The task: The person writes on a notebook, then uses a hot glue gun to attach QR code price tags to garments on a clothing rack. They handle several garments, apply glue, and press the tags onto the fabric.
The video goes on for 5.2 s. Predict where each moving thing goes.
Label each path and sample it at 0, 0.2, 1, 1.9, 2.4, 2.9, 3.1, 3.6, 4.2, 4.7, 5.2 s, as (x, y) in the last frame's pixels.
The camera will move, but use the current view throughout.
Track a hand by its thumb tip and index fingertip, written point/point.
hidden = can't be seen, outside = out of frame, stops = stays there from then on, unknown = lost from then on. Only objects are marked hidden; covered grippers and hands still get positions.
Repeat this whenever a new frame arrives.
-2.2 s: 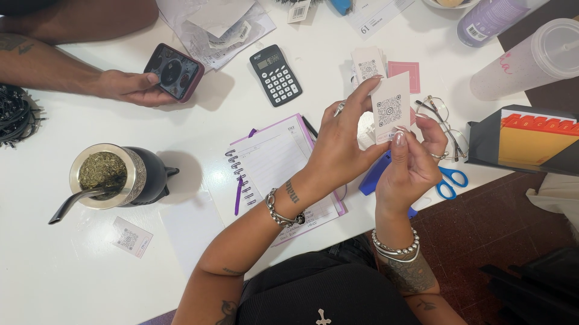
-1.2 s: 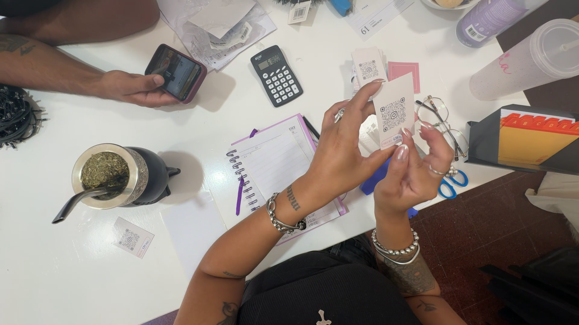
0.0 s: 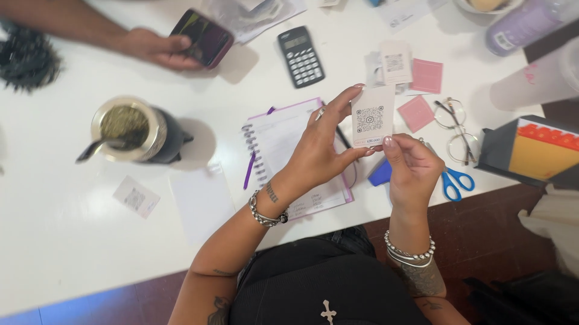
QR code price tag: (372, 117) (334, 139) (247, 213) (220, 211) (162, 236) (169, 228) (174, 227) (175, 226) (175, 226) (168, 230) (179, 226)
mate cup with metal straw: (136, 131) (136, 131) (136, 131) (136, 131) (135, 135) outside outside outside outside (117, 100) (112, 83)
left hand: (368, 153)/(357, 90) (343, 176)/(310, 109) (256, 203)/(264, 188) (225, 205)/(235, 197) (158, 229)/(173, 218) (163, 219)/(185, 216) (168, 218)/(188, 210) (168, 217)/(190, 210) (167, 217)/(187, 210) (163, 225)/(179, 211) (172, 222)/(189, 208)
right hand: (387, 139)/(383, 140) (350, 161)/(350, 163) (275, 222)/(275, 214) (211, 169)/(215, 131) (136, 167)/(143, 89) outside/(41, 286) outside outside outside (109, 133)/(115, 73) (106, 123)/(128, 44)

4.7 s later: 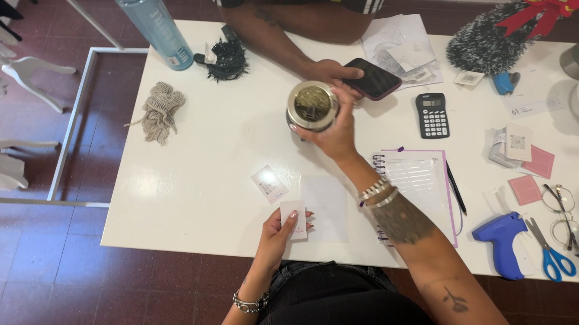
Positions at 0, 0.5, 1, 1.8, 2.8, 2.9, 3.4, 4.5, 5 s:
QR code price tag: (293, 219) (300, 219) (340, 214) (386, 199) (269, 217) (262, 216) (201, 235) outside outside
mate cup with metal straw: (312, 107) (309, 95) (309, 97) (309, 97) (309, 97) (309, 97) (309, 97) hidden hidden
blue tagging gun: (500, 238) (500, 238) (503, 232) (443, 224) (308, 223) (301, 223) (255, 243) outside outside
left hand: (295, 213)/(303, 207) (299, 213)/(308, 207) (338, 203)/(345, 203) (374, 197)/(383, 196) (254, 221)/(269, 215) (248, 221)/(261, 214) (176, 260)/(189, 239) outside outside
right hand: (294, 129)/(332, 90) (297, 121)/(342, 74) (499, 243)/(524, 225) (429, 224)/(414, 192) (289, 231)/(275, 199) (281, 232)/(268, 200) (230, 255)/(226, 207) outside outside

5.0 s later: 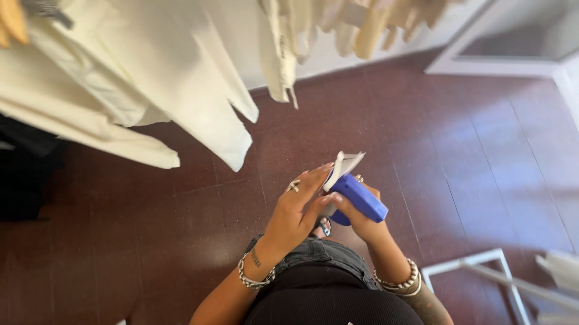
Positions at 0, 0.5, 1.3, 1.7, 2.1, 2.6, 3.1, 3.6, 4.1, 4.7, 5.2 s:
QR code price tag: (288, 184) (251, 109) (189, 44) (184, 30) (187, 42) (162, 37) (155, 43) hidden hidden (158, 49) (155, 45)
blue tagging gun: (356, 199) (281, 113) (212, 32) (208, 17) (209, 26) (184, 25) (183, 33) (189, 36) (190, 33) (181, 35) (180, 36)
white trousers on clip hanger: (176, 81) (176, 81) (140, 11) (143, 17) (135, 9) outside outside outside outside outside outside
left hand: (330, 196)/(332, 168) (187, 103)/(182, 94) (137, 15)/(110, 10) (140, 17)/(138, 13) (125, 18)/(136, 19) (114, 26)/(131, 28) (116, 24)/(133, 25) (109, 22)/(128, 22) (134, 10)/(119, 7) (119, 28)/(124, 22) (130, 46)/(131, 44)
right hand: (327, 194)/(332, 200) (255, 125)/(265, 123) (197, 49)/(194, 46) (197, 36)/(190, 33) (196, 39)/(190, 35) (169, 41)/(168, 39) (169, 48)/(171, 46) (176, 51)/(173, 48) (177, 50)/(173, 44) (170, 51)/(163, 46) (168, 52)/(160, 45)

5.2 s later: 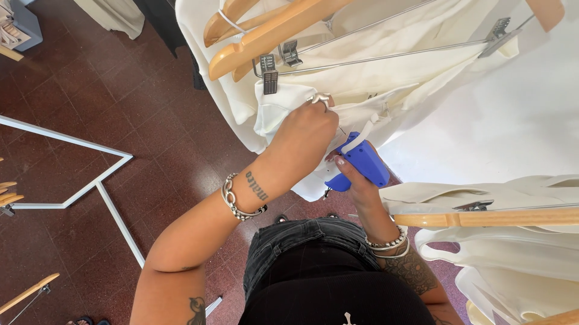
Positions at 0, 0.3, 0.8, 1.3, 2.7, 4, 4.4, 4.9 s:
QR code price tag: (337, 143) (338, 143) (343, 138) (344, 137) (342, 143) (357, 145) (352, 145) (343, 128)
blue tagging gun: (362, 162) (361, 164) (359, 166) (364, 162) (372, 156) (375, 178) (376, 178) (374, 183)
white trousers on clip hanger: (366, 95) (365, 95) (360, 100) (358, 102) (361, 102) (380, 98) (379, 95) (369, 85)
left hand: (319, 132)/(322, 131) (336, 128)/(330, 126) (341, 128)/(338, 131) (336, 130)/(337, 131) (327, 133)/(345, 134) (349, 127)/(354, 129) (357, 150)/(359, 133) (342, 114)/(334, 119)
right hand: (338, 160)/(341, 146) (337, 161)/(340, 146) (336, 159)/(346, 138) (339, 159)/(341, 144) (351, 155)/(335, 170) (352, 169)/(347, 172) (356, 168)/(356, 167) (354, 174)/(340, 179)

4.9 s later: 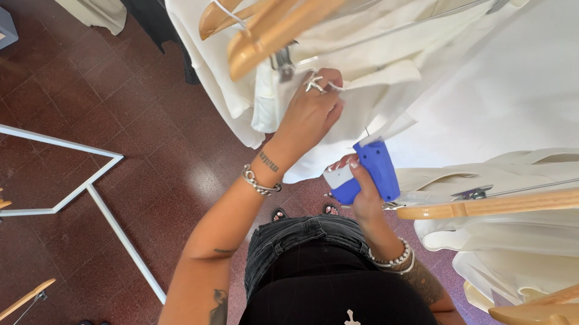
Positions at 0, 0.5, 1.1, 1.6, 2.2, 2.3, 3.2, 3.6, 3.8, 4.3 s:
QR code price tag: (342, 117) (332, 99) hidden hidden hidden hidden hidden hidden hidden hidden
blue tagging gun: (374, 172) (376, 175) (350, 202) (313, 241) (303, 234) (297, 236) (304, 227) (311, 229) (312, 228) (301, 218)
white trousers on clip hanger: (366, 72) (365, 75) (375, 71) (412, 116) (427, 165) stops
white shorts on clip hanger: (282, 101) (282, 101) (282, 101) (282, 101) (282, 101) (282, 101) (407, 137) (412, 138) (407, 133) (361, 119)
left hand: (340, 103)/(332, 108) (319, 106)/(317, 106) (284, 43)/(279, 19) (406, 178)/(426, 144) (290, 140)/(287, 144) (286, 140)/(269, 134) (382, 151)/(412, 98) (390, 160)/(426, 114) (381, 153)/(416, 104) (270, 78)/(269, 64)
right hand: (353, 163)/(340, 168) (357, 170)/(345, 175) (325, 200)/(322, 196) (289, 241)/(286, 233) (285, 232)/(286, 240) (273, 230)/(279, 240) (286, 227)/(293, 227) (292, 227)/(293, 217) (291, 225)/(291, 211) (278, 215)/(282, 222)

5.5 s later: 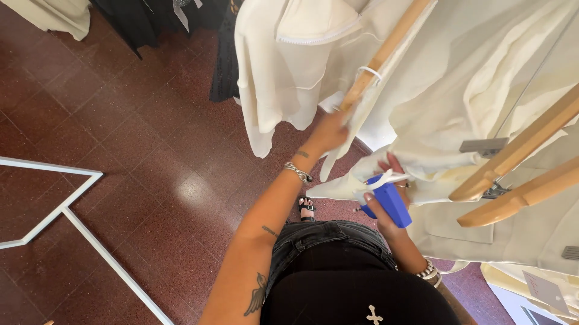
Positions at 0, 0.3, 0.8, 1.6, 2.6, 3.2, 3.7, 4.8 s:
blue tagging gun: (389, 201) (368, 204) (341, 209) (338, 208) (332, 206) (341, 211) (330, 197) (340, 196)
white shorts on clip hanger: (443, 153) (464, 143) (507, 145) stops
white strappy top on hanger: (366, 95) (386, 108) (452, 79) (480, 96) stops
white zip jacket on hanger: (289, 59) (289, 59) (289, 59) (330, 55) (428, 77) (444, 87) (425, 97) (420, 99)
black crochet top on hanger: (225, 59) (225, 59) (225, 59) (225, 59) (225, 59) (225, 59) (225, 59) (307, 48)
left hand: (351, 130)/(355, 114) (346, 76)/(354, 59) (393, 111)/(466, 16) (346, 16)/outside (417, 109)/(415, 83) (429, 125)/(429, 92) (377, 116)/(370, 63) (294, 73)/(281, 44)
right hand: (366, 191)/(395, 155) (346, 199)/(349, 194) (322, 210)/(323, 207) (320, 210)/(317, 204) (314, 208)/(314, 201) (319, 210)/(317, 202) (308, 199)/(308, 189) (324, 197)/(321, 192)

